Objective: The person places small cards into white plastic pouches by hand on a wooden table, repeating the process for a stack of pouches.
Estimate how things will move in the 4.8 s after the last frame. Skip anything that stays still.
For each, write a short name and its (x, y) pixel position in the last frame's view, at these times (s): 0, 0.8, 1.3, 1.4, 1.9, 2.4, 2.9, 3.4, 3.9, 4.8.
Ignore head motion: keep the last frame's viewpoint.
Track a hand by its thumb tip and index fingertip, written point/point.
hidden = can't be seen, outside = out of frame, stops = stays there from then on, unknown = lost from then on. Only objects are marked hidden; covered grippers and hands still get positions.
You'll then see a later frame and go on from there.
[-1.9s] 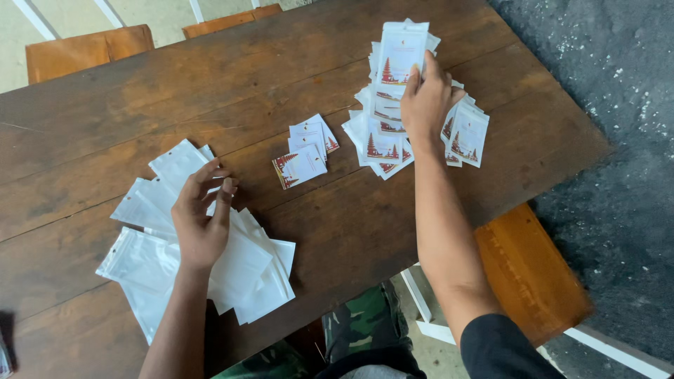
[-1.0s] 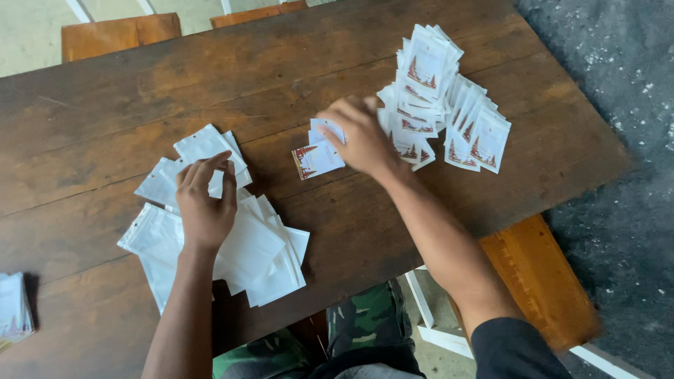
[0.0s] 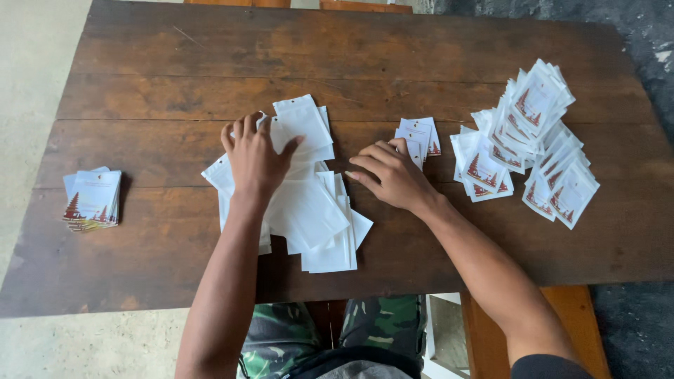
white plastic zip pouch: (302, 124) (296, 130) (313, 122) (317, 129) (324, 156) (328, 156) (334, 162) (327, 156) (334, 146) (335, 155)
left hand: (299, 139)/(270, 119) (300, 146)/(275, 130) (304, 133)/(293, 137) (314, 141)/(302, 142) (327, 171)/(321, 158) (315, 171)/(315, 164) (323, 176)/(323, 167) (304, 152)/(300, 141) (311, 152)/(307, 141) (345, 173)/(341, 130)
right hand: (350, 175)/(352, 165) (357, 170)/(359, 165) (355, 163)/(351, 151) (355, 160)/(349, 145) (345, 158)/(341, 156) (346, 158)/(341, 155) (351, 156)/(345, 146) (346, 163)/(348, 158) (351, 156)/(351, 153) (343, 164)/(340, 157)

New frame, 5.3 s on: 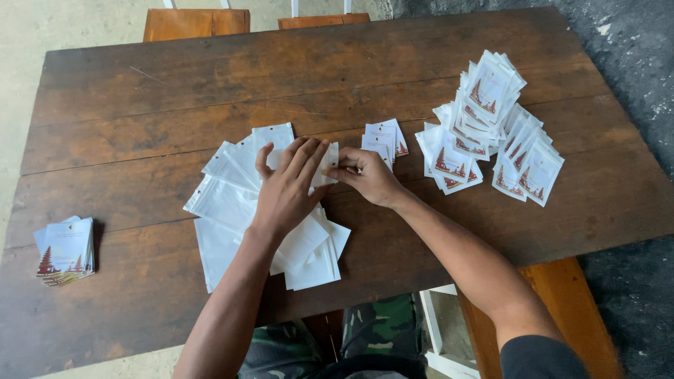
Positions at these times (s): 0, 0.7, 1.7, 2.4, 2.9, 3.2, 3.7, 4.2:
small card with red temple print: (372, 154) (372, 154) (367, 161) (365, 155) (358, 161) (354, 164) (347, 168) (340, 171)
left hand: (327, 186)/(326, 141) (324, 181)/(324, 147) (322, 179)/(313, 145) (321, 181)/(314, 145) (319, 182)/(313, 147) (321, 181)/(312, 146) (323, 182)/(312, 146) (324, 187)/(319, 152)
right hand: (325, 173)/(321, 166) (324, 177)/(327, 169) (355, 181)/(361, 143) (353, 173)/(357, 134) (344, 175)/(351, 146) (341, 177)/(348, 151) (336, 177)/(342, 157) (333, 183)/(335, 160)

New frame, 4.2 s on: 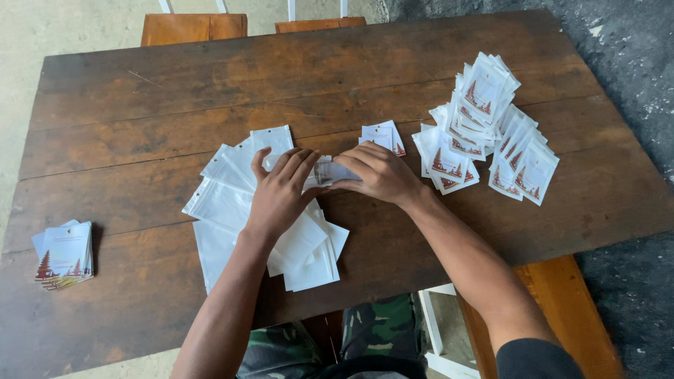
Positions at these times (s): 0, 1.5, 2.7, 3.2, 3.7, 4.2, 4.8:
white plastic zip pouch: (301, 171) (300, 170) (313, 178) (317, 181) (320, 183) (315, 171) (329, 185)
small card with red temple print: (337, 171) (326, 169) (316, 178) (319, 182) hidden hidden (334, 193)
left hand: (321, 188)/(316, 153) (322, 189)/(314, 148) (336, 195)/(332, 158) (338, 199)/(336, 165) (341, 202)/(340, 168) (340, 190)/(312, 138) (316, 173)/(312, 172)
right hand: (330, 184)/(332, 161) (342, 162)/(347, 172) (329, 175)/(342, 175) (329, 173)/(338, 175) (331, 181)/(335, 176) (330, 176)/(333, 173) (341, 159)/(343, 164)

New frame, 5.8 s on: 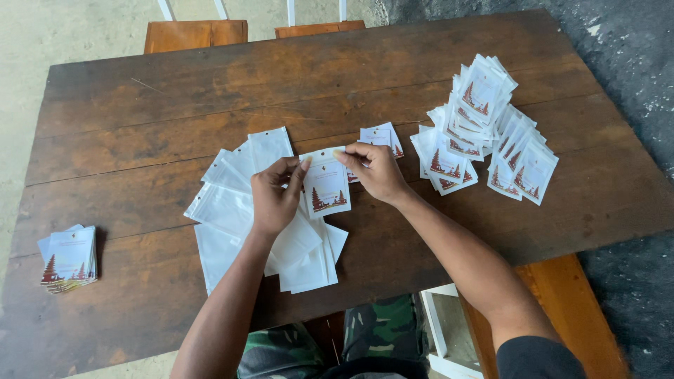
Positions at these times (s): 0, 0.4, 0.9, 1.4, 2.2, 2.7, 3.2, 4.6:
white plastic zip pouch: (325, 182) (322, 182) (321, 169) (361, 124) (482, 90) (483, 89) (480, 95) (480, 95)
small card with red temple print: (327, 188) (324, 187) (323, 176) (362, 131) (478, 94) (479, 94) (477, 99) (477, 99)
white plastic zip pouch: (271, 152) (271, 152) (271, 152) (271, 152) (271, 152) (271, 152) (271, 152) (288, 149)
left hand: (305, 163)/(307, 168) (298, 160)/(305, 169) (293, 160)/(300, 152) (314, 171)/(288, 132) (315, 171)/(300, 139) (312, 170)/(313, 160) (255, 154)/(250, 143) (280, 161)/(266, 159)
right hand: (338, 152)/(338, 165) (341, 151)/(339, 163) (335, 163)/(331, 161) (370, 133)/(375, 103) (488, 95)/(494, 93) (481, 92)/(489, 90) (350, 158)/(349, 146) (335, 176)/(335, 161)

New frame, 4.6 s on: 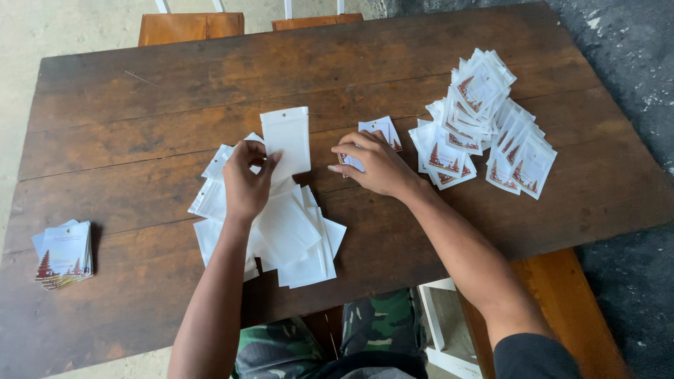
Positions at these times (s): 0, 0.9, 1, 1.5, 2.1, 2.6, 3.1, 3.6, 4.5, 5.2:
white plastic zip pouch: (286, 142) (310, 153) (310, 153) (319, 162) (312, 157) (310, 152) (308, 154) (307, 161) (303, 163) (299, 164)
left hand: (278, 154)/(264, 152) (306, 169)/(295, 164) (306, 169)/(296, 164) (311, 174)/(305, 166) (300, 164)/(289, 147) (286, 154)/(285, 150) (297, 160)/(265, 122) (330, 178)/(327, 138) (323, 176)/(316, 143) (318, 179)/(310, 142)
right hand: (334, 169)/(333, 154) (329, 167)/(335, 174) (328, 167)/(335, 175) (332, 158)/(327, 149) (335, 156)/(335, 153) (335, 155)/(335, 150) (337, 155)/(336, 153) (331, 164)/(331, 161) (331, 176)/(328, 148) (353, 180)/(356, 142)

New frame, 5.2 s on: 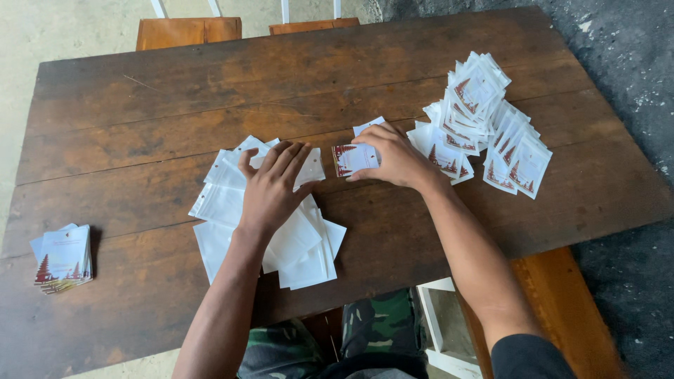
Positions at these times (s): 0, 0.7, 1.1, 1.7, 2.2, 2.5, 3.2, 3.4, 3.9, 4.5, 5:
white plastic zip pouch: (298, 166) (298, 167) (298, 167) (297, 169) (297, 171) (297, 172) (297, 170) (298, 170) (300, 171) (307, 172) (309, 175)
small card with red temple print: (356, 159) (349, 156) (343, 161) (336, 167) (330, 166) (331, 166) (325, 162) (325, 163) (320, 167) (314, 171) (315, 173)
left hand: (317, 182)/(309, 145) (316, 184)/(305, 146) (317, 181)/(301, 143) (319, 184)/(309, 146) (319, 187)/(308, 148) (317, 189)/(308, 150) (314, 184)/(305, 143) (315, 185)/(305, 143) (316, 187)/(306, 145) (323, 189)/(317, 150) (327, 190)/(323, 153)
right hand: (352, 182)/(354, 145) (339, 172)/(347, 143) (329, 173)/(340, 152) (331, 179)/(331, 158) (332, 177)/(327, 153) (331, 178)/(327, 154) (340, 158)/(339, 134) (342, 157)/(342, 155) (338, 161)/(336, 159) (332, 168)/(330, 165) (329, 171)/(334, 165)

